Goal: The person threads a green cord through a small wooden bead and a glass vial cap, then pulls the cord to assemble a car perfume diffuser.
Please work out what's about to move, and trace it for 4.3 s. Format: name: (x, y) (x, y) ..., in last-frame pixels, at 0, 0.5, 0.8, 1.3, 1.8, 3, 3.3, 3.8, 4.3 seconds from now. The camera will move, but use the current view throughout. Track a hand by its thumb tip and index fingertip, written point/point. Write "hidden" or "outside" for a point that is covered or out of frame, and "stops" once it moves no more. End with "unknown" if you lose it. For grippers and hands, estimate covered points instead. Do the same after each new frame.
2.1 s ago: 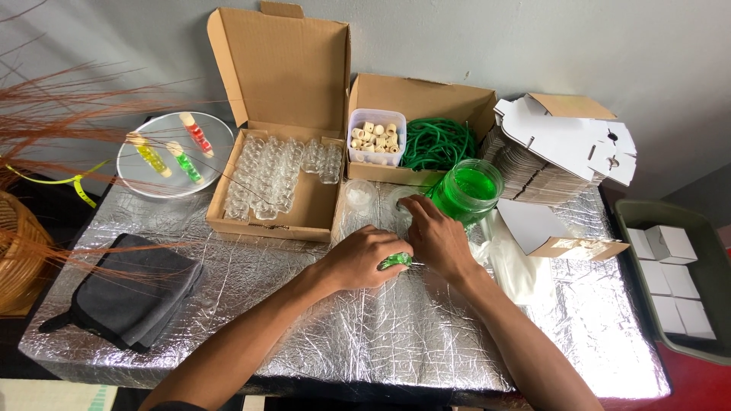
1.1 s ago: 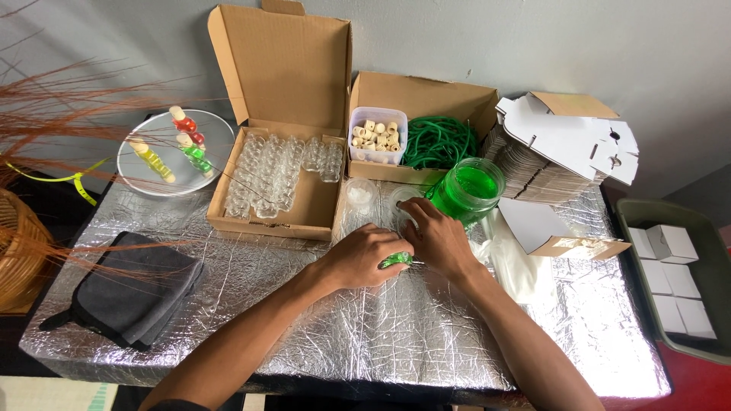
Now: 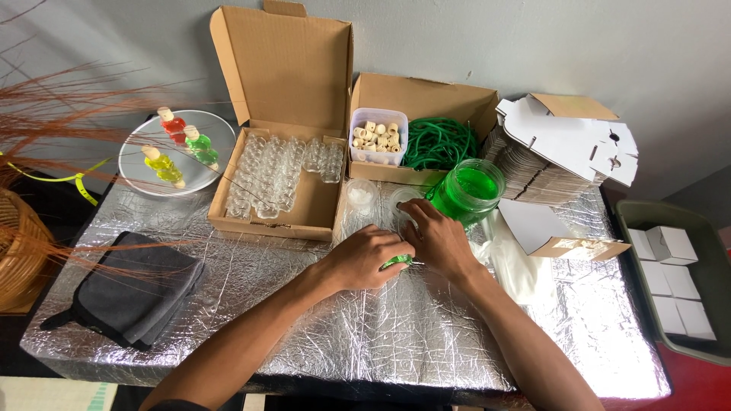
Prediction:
left hand: (405, 263)/(417, 253) (405, 262)/(418, 251) (405, 264)/(418, 252) (408, 250)/(410, 233) (380, 229)/(394, 228) (363, 205)/(375, 197) (356, 198)/(367, 193) (355, 202)/(358, 199) (355, 203)/(358, 203)
right hand: (408, 224)/(398, 207) (415, 215)/(414, 202) (416, 212)/(414, 200) (408, 230)/(402, 224) (424, 236)/(398, 207) (431, 204)/(427, 199) (425, 206)/(423, 200) (371, 140)/(371, 130) (344, 139)/(349, 132)

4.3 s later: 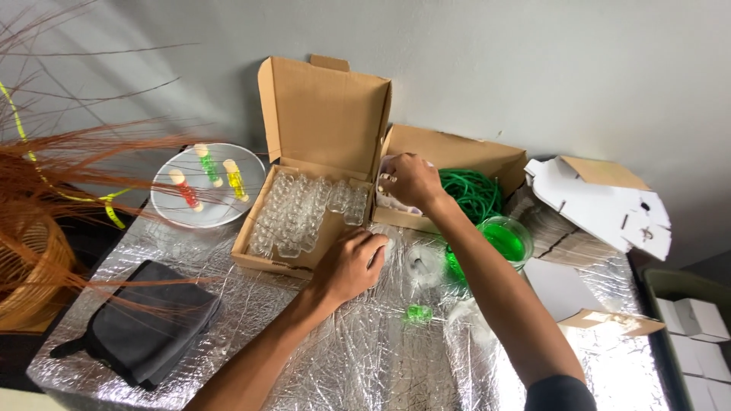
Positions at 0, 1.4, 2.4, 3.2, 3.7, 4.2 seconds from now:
small glass vial of green liquid: (418, 313) (418, 313) (418, 313) (427, 320) (411, 294) (421, 297)
length of green cord: hidden hidden (643, 374) (486, 356) (482, 362) (480, 361)
left hand: (385, 249)/(388, 248) (420, 268)/(427, 257) (413, 269)/(420, 271) (427, 328)/(419, 319) (396, 298)/(397, 296) (451, 308)/(435, 261)
right hand: (378, 184)/(383, 177) (500, 198)/(493, 196) outside (485, 305)/(471, 289) (474, 303)/(455, 289) (471, 293)/(464, 280)

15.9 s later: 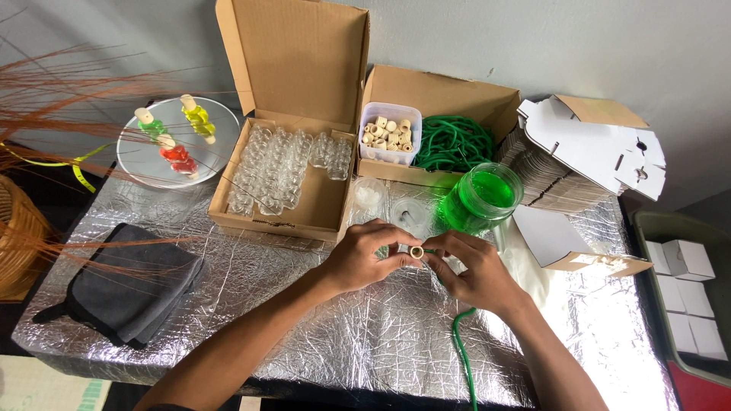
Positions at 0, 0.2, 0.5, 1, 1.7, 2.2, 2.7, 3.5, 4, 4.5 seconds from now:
left hand: (416, 259)/(419, 244) (417, 259)/(420, 244) (418, 262)/(420, 248) (418, 265)/(420, 252) (419, 263)/(421, 249) (420, 263)/(422, 249) (419, 263)/(420, 250) (421, 264)/(422, 250) (422, 266)/(423, 253) (421, 270)/(424, 259)

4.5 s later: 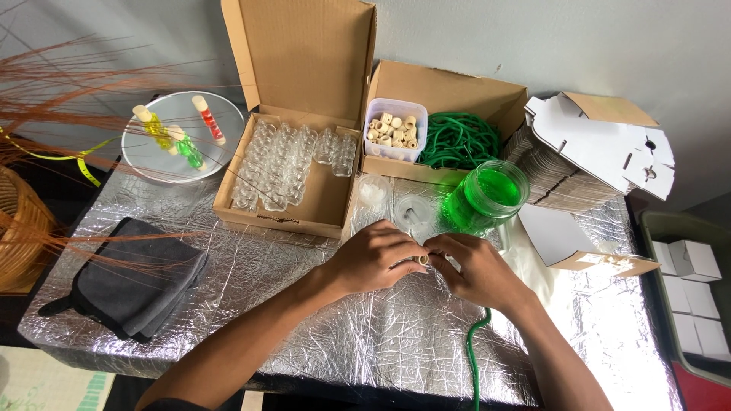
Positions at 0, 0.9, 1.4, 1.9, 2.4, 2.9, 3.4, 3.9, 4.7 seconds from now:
small wooden bead cap: (424, 259) (420, 249) (422, 245) (426, 249) (425, 244) (425, 245) (425, 249) (428, 252) (434, 246)
length of green cord: (471, 329) (469, 325) (464, 321) (461, 321) (457, 325) (460, 325) (462, 325) (456, 328) (451, 328)
left hand: (425, 268)/(428, 257) (422, 257)/(425, 244) (423, 256)/(423, 236) (423, 258)/(425, 244) (423, 253)/(425, 237) (426, 254)/(426, 236) (423, 257)/(420, 241) (426, 260)/(420, 249) (422, 250)/(427, 244)
right hand: (428, 260)/(423, 253) (430, 254)/(426, 243) (432, 249)/(428, 240) (433, 249)/(432, 241) (430, 251)/(425, 236) (431, 251)/(424, 245) (433, 253)/(429, 242) (427, 259)/(422, 244) (436, 251)/(429, 244)

